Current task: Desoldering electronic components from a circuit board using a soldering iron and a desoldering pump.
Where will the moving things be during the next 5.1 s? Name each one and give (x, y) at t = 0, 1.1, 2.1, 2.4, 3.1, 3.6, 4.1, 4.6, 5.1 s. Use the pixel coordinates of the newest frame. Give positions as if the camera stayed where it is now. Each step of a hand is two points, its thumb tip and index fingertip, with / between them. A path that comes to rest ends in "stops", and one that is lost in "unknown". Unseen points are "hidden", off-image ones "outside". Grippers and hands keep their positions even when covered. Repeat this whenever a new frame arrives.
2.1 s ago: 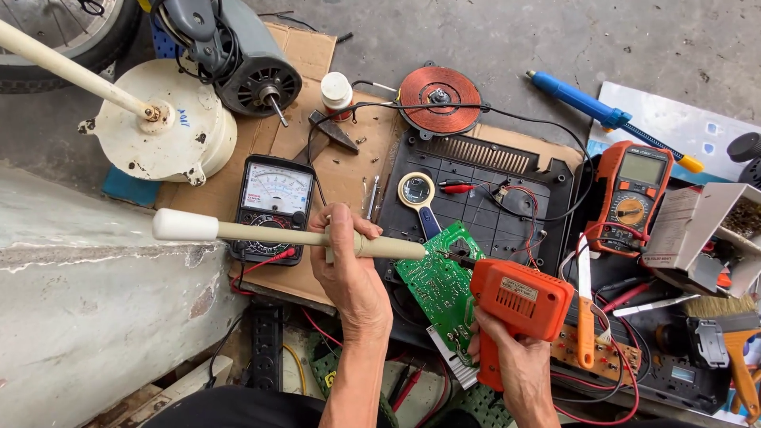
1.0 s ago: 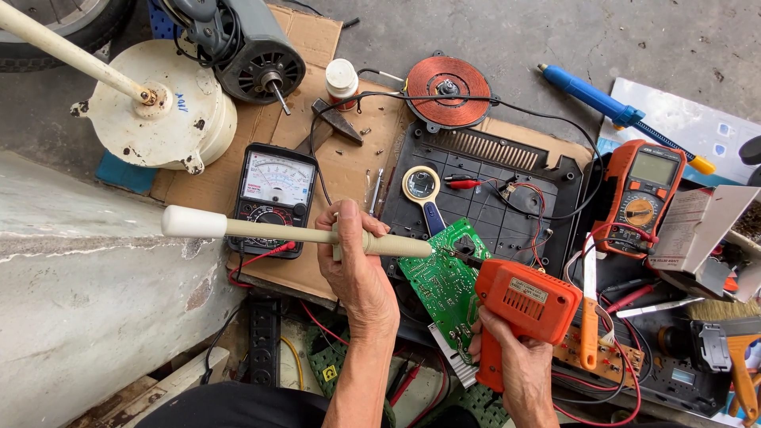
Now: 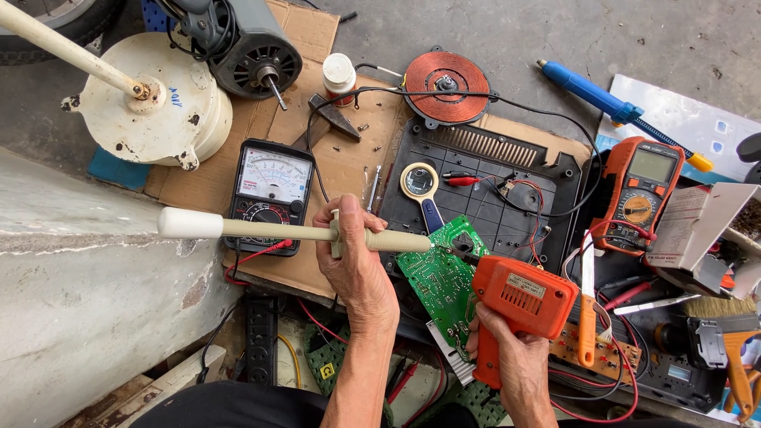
beige desoldering pump with white cap: (307, 233) (316, 228) (307, 231) (451, 213) (459, 423) (484, 420) (494, 414) (403, 239) (313, 190)
orange soldering gun: (522, 301) (523, 301) (529, 306) (614, 323) (719, 378) (697, 386) (716, 376) (626, 328) (537, 305)
left hand: (346, 204)/(352, 212) (355, 200)/(357, 213) (341, 201)/(340, 213) (424, 251)/(416, 217) (433, 416)/(455, 398) (463, 382)/(491, 401) (487, 393)/(505, 396) (442, 308)/(415, 273) (340, 183)/(372, 170)
right hand: (485, 309)/(483, 302) (485, 308)/(483, 300) (491, 309)/(488, 299) (560, 316)/(562, 298) (642, 375)/(627, 340) (626, 379)/(597, 339) (633, 375)/(609, 331) (576, 334)/(570, 307) (500, 312)/(494, 305)

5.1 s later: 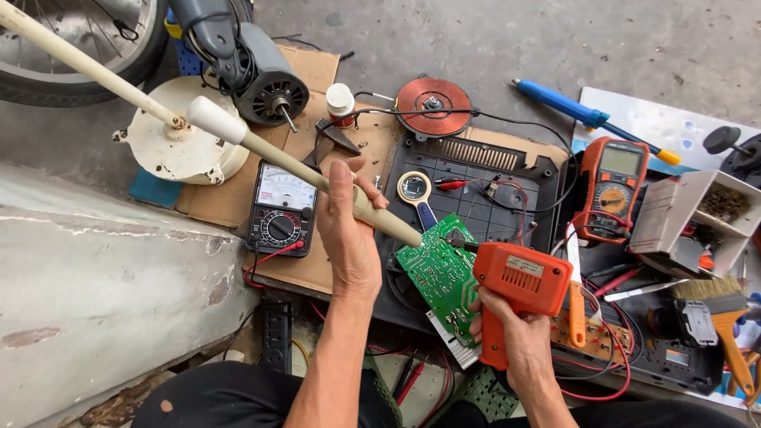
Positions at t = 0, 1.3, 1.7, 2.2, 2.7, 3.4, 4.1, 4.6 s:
beige desoldering pump with white cap: (316, 180) (321, 191) (320, 193) stops
left hand: (336, 170)/(363, 165) (342, 176)/(365, 183) (340, 178)/(363, 184) stops

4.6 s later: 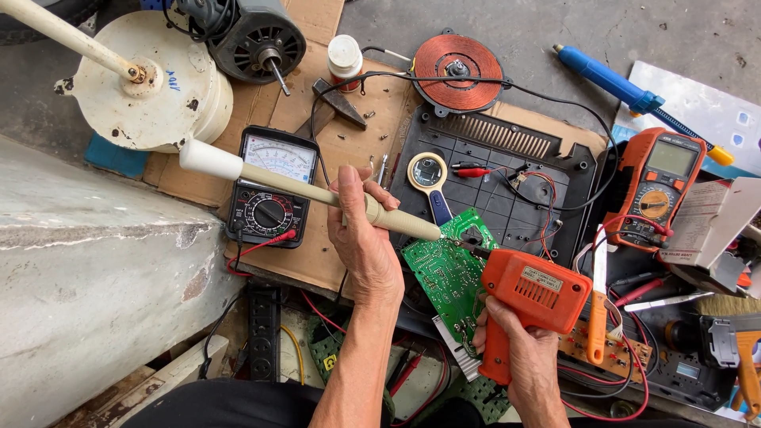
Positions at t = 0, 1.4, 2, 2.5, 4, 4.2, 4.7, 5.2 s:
beige desoldering pump with white cap: (319, 195) (321, 196) (228, 221) (349, 174) (466, 286) (467, 399) (471, 422) (467, 403)
orange soldering gun: (534, 295) (533, 295) (707, 356) (628, 335) (673, 305) (749, 330) (715, 369) (727, 356)
left hand: (344, 177)/(369, 177) (360, 170)/(362, 192) (266, 184)/(284, 195) (389, 205)/(361, 196) (457, 315)/(453, 277) (441, 404)/(451, 386) (474, 403)/(494, 406) (446, 383)/(462, 381)
right hand: (494, 301)/(490, 296) (493, 301)/(488, 295) (641, 342)/(631, 320) (574, 330)/(565, 312) (607, 301)/(604, 291) (668, 320)/(645, 309) (630, 353)/(618, 324) (647, 340)/(620, 314)

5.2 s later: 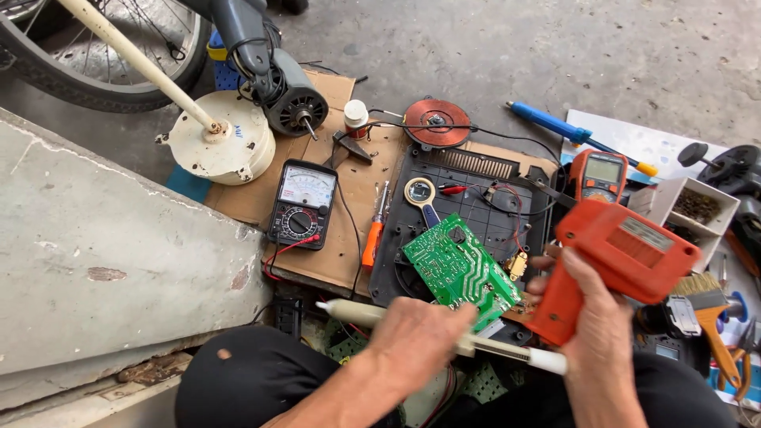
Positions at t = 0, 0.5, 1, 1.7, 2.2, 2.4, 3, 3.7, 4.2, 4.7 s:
beige desoldering pump with white cap: (458, 340) (323, 164) (337, 181) stops
orange soldering gun: (616, 256) (516, 269) (510, 274) (511, 277) (510, 276) (511, 276) (510, 275) (509, 274) (510, 274) (517, 273)
left hand: (441, 328)/(452, 322) (365, 157)/(365, 164) (372, 167)/(376, 178) (366, 172)/(372, 183) (365, 175)/(372, 187) (366, 174)/(377, 189) (365, 174)/(371, 187) stops
right hand: (565, 252)/(553, 248) (486, 279)/(484, 276) (479, 282)/(477, 283) (481, 285)/(479, 282) (480, 285)/(478, 283) (480, 285)/(478, 282) (479, 284)/(477, 282) (478, 283)/(476, 280) (478, 282)/(476, 281) (485, 279)/(484, 271)

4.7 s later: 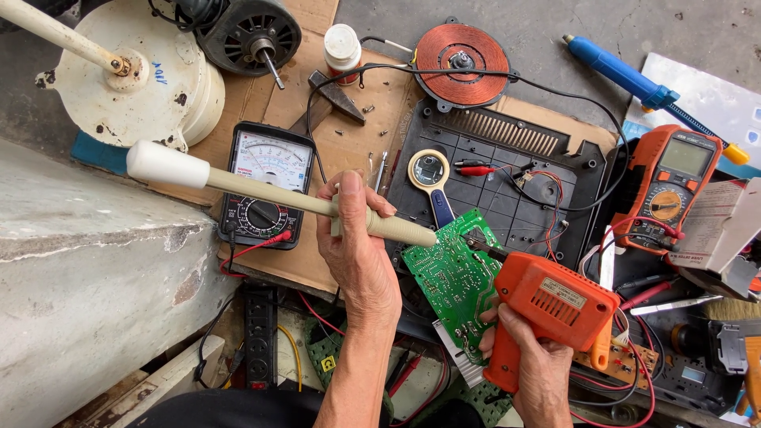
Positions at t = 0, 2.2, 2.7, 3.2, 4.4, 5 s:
beige desoldering pump with white cap: (302, 201) hidden hidden (5, 307) (631, 284) (611, 294)
orange soldering gun: (551, 306) outside outside outside outside outside
right hand: (507, 309)/(504, 291) outside outside outside (629, 312)/(646, 293) (554, 383)/(562, 333)

